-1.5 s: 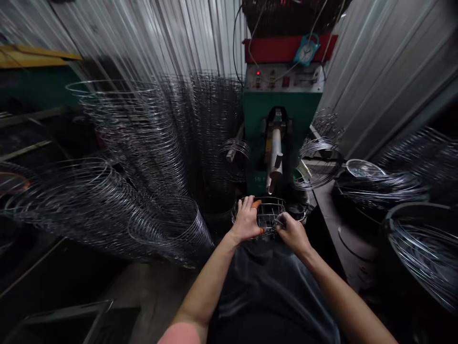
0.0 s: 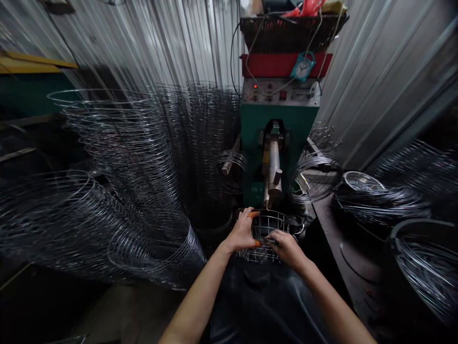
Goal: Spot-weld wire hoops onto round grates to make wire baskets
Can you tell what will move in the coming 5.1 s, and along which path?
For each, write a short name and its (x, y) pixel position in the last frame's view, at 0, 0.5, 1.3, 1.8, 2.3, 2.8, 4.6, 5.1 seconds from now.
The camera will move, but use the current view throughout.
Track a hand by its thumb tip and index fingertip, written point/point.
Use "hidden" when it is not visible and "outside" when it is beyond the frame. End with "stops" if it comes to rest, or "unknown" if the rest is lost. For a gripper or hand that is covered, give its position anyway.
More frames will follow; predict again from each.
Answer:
round wire basket: (263, 236) (262, 235) (263, 217) (263, 217) (265, 234) (265, 233) (197, 312) (133, 245)
wire grid welding jig: (263, 240) (262, 241) (263, 221) (264, 220) (266, 241) (265, 239) (265, 236) (262, 257)
short metal wire pins: (270, 240) (270, 231) (291, 245) (296, 273) (299, 293) (295, 216) hidden hidden
left hand: (260, 245)/(260, 214) (262, 236)/(262, 208) (264, 221)/(259, 197) (264, 215)/(259, 195) (264, 237)/(261, 208) (265, 218)/(258, 200) (179, 262)/(189, 258) (138, 234)/(146, 235)
right hand: (267, 241)/(264, 243) (268, 230)/(266, 232) (282, 241)/(279, 238) (287, 270)/(285, 273) (289, 287)/(288, 295) (289, 215)/(285, 216) (281, 210)/(278, 215) (278, 242)/(277, 240)

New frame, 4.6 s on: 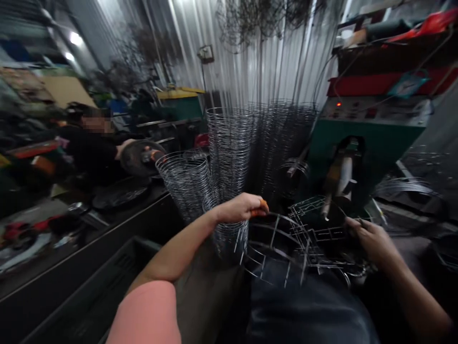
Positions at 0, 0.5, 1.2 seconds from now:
round wire basket: (272, 248) (227, 203) (222, 214)
wire grid welding jig: (322, 237) (316, 252) (310, 272)
left hand: (267, 214)/(269, 217) (231, 197)/(233, 201) (248, 220)/(247, 215)
right hand: (346, 218)/(341, 224) (337, 243)/(334, 246) (333, 270)/(330, 269)

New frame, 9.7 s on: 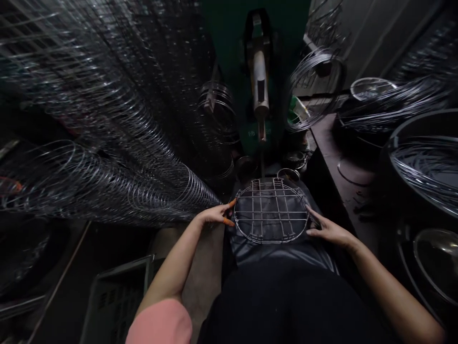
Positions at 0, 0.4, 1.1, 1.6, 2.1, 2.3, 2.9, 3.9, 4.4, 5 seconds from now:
round wire grate: hidden hidden (226, 169) (277, 204) (275, 206) (272, 208) stops
left hand: (235, 225)/(239, 200) (247, 235)/(237, 196) (180, 177)/(187, 166) (234, 185)/(236, 181) (239, 190)/(238, 184) (239, 192)/(238, 185) (239, 200)/(243, 203) (240, 201)/(237, 194) unknown
right hand: (306, 228)/(304, 205) (297, 228)/(306, 205) (322, 187)/(317, 174) (324, 196)/(320, 182) (314, 195)/(311, 186) (308, 195)/(305, 186) (305, 198)/(300, 190) unknown

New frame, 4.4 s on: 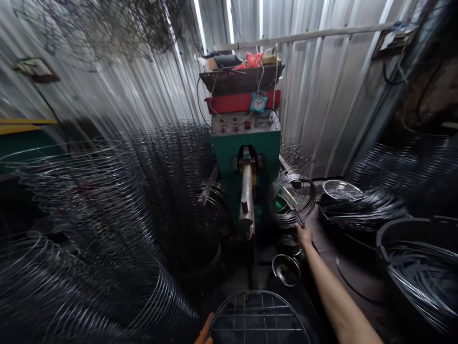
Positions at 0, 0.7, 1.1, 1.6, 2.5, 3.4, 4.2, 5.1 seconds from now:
thin wire hoop: hidden (327, 211) (320, 187) outside outside outside outside outside
right hand: (293, 219)/(293, 222) (383, 231)/(376, 227) (385, 216)/(378, 213) (294, 330)/(288, 313) unknown

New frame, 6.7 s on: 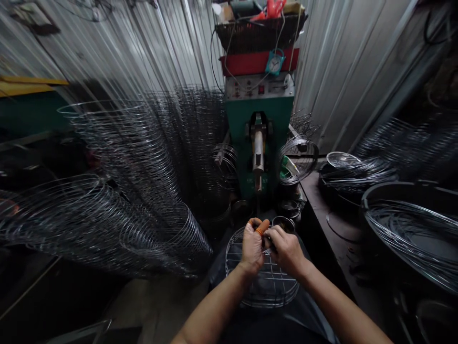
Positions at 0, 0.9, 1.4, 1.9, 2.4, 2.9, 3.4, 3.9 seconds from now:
right hand: (270, 239)/(264, 239) (275, 233)/(271, 231) (271, 237)/(264, 233) (269, 236)/(265, 237) (271, 236)/(266, 235) (268, 237)/(263, 237) (272, 240)/(267, 234) (271, 240)/(267, 234)

